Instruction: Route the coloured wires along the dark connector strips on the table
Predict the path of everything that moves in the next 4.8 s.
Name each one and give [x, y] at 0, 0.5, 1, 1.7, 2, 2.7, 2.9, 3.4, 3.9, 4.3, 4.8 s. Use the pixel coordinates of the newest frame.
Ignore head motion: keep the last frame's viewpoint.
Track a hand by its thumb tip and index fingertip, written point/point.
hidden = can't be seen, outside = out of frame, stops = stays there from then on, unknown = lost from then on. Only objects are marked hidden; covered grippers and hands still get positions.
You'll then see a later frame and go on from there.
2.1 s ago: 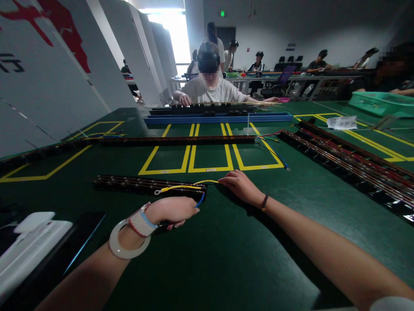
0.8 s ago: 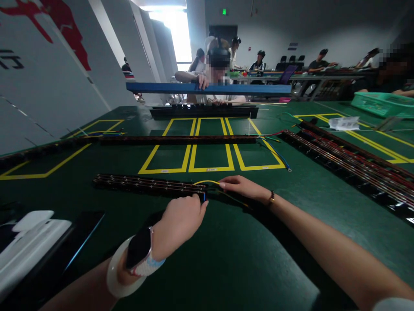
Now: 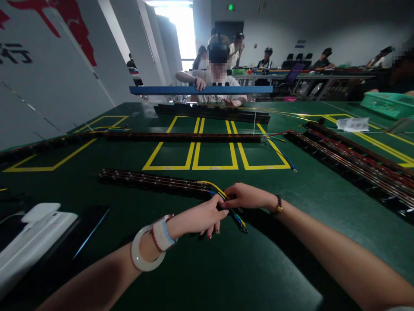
left hand: [230, 211]/[226, 210] [223, 194]/[232, 197] [222, 194]/[225, 198] [223, 193]/[229, 199] [223, 195]/[227, 199] [225, 195]/[230, 200] [227, 195]/[231, 199] [226, 196]/[230, 200] [224, 197]/[229, 204] stops
right hand: [223, 207]/[227, 207] [227, 199]/[220, 192] [229, 207]/[223, 199] [235, 210]/[224, 202] [235, 208]/[223, 201] [234, 179]/[231, 181] [233, 181]/[232, 181] [238, 217]/[236, 211] [234, 172]/[233, 172] [187, 174]/[183, 174] [231, 183]/[227, 179]

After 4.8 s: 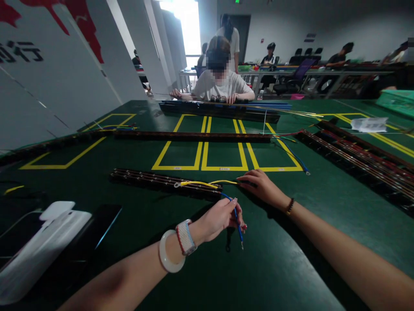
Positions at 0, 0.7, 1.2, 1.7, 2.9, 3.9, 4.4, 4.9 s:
left hand: [236, 199]/[241, 210] [221, 211]/[212, 223] [224, 208]/[212, 221] [217, 193]/[200, 189] [241, 199]/[242, 210] [235, 198]/[239, 202] [236, 197]/[240, 201] [234, 194]/[240, 203]
right hand: [242, 185]/[237, 180] [241, 182]/[236, 180] [242, 182]/[237, 180] [242, 182]/[237, 181] [236, 207]/[243, 212] [239, 211]/[236, 203] [242, 230]/[240, 212] [250, 177]/[248, 176]

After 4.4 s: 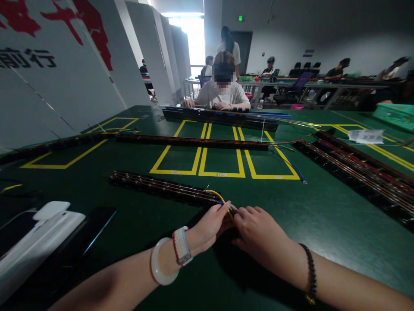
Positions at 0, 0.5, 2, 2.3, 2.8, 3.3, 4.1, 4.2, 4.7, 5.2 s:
left hand: [232, 205]/[236, 209] [230, 201]/[235, 210] [230, 200]/[239, 206] [232, 206]/[241, 212] [232, 207]/[243, 213] [231, 205]/[240, 213] [223, 213]/[215, 224] [220, 213]/[210, 222] [217, 215]/[206, 220] [195, 188]/[194, 204]
right hand: [236, 240]/[235, 220] [247, 184]/[245, 183] [251, 215]/[251, 217] [248, 189]/[244, 188] [191, 188]/[189, 186] [234, 180]/[230, 180] [235, 193]/[232, 191] [236, 193]/[232, 191] [235, 193]/[232, 191] [237, 186]/[235, 191]

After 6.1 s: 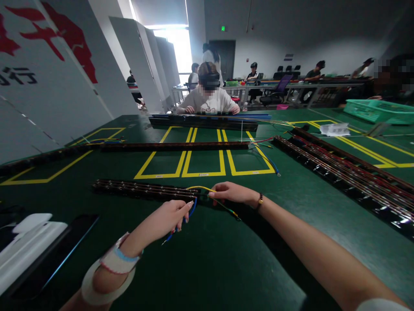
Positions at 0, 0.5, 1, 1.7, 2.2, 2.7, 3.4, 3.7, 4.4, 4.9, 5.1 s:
short dark connector strip with coloured wires: [146, 191] [144, 191] [146, 189] [157, 185] [157, 183] [164, 167] [180, 152] stops
long dark connector strip with coloured wires: [332, 170] [332, 170] [332, 170] [332, 170] [332, 170] [332, 170] [332, 170] [332, 170] [343, 177] [345, 176] [354, 174]
left hand: [194, 203]/[188, 219] [196, 207]/[187, 218] [202, 212]/[204, 216] [197, 210]/[200, 215] stops
right hand: [210, 195]/[212, 200] [207, 203]/[211, 207] [203, 207]/[212, 207] [230, 180]/[230, 179] [193, 187]/[195, 176] [197, 166]/[197, 158] [216, 145]/[218, 142] [273, 145]/[278, 139] [344, 185]/[353, 183] [347, 185]/[357, 180] [352, 183]/[365, 177]

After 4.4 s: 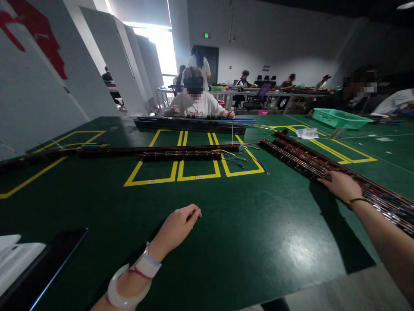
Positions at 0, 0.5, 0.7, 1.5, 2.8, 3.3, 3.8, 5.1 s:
long dark connector strip with coloured wires: [317, 173] [319, 172] [325, 170] [208, 181] [133, 193] [121, 195] [104, 197] [122, 190]
left hand: [199, 214]/[200, 218] [198, 214]/[199, 218] [198, 214]/[200, 218] [200, 214]/[201, 219] [195, 215]/[196, 220] [198, 216]/[198, 221] [197, 213]/[196, 221] [206, 194]/[213, 196]
right hand: [319, 180]/[324, 178] [320, 179]/[327, 175] [324, 177]/[333, 172] [216, 182]/[215, 173] [233, 189]/[232, 184] [223, 190]/[220, 185] [198, 196]/[200, 187] [210, 195]/[215, 198]

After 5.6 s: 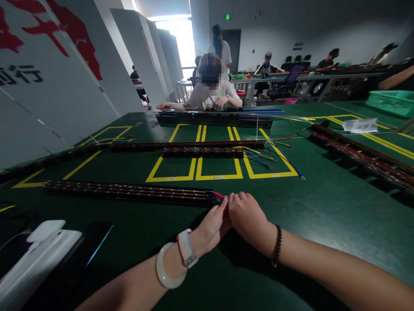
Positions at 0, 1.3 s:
right hand: [233, 207]/[231, 203] [234, 208]/[246, 213]

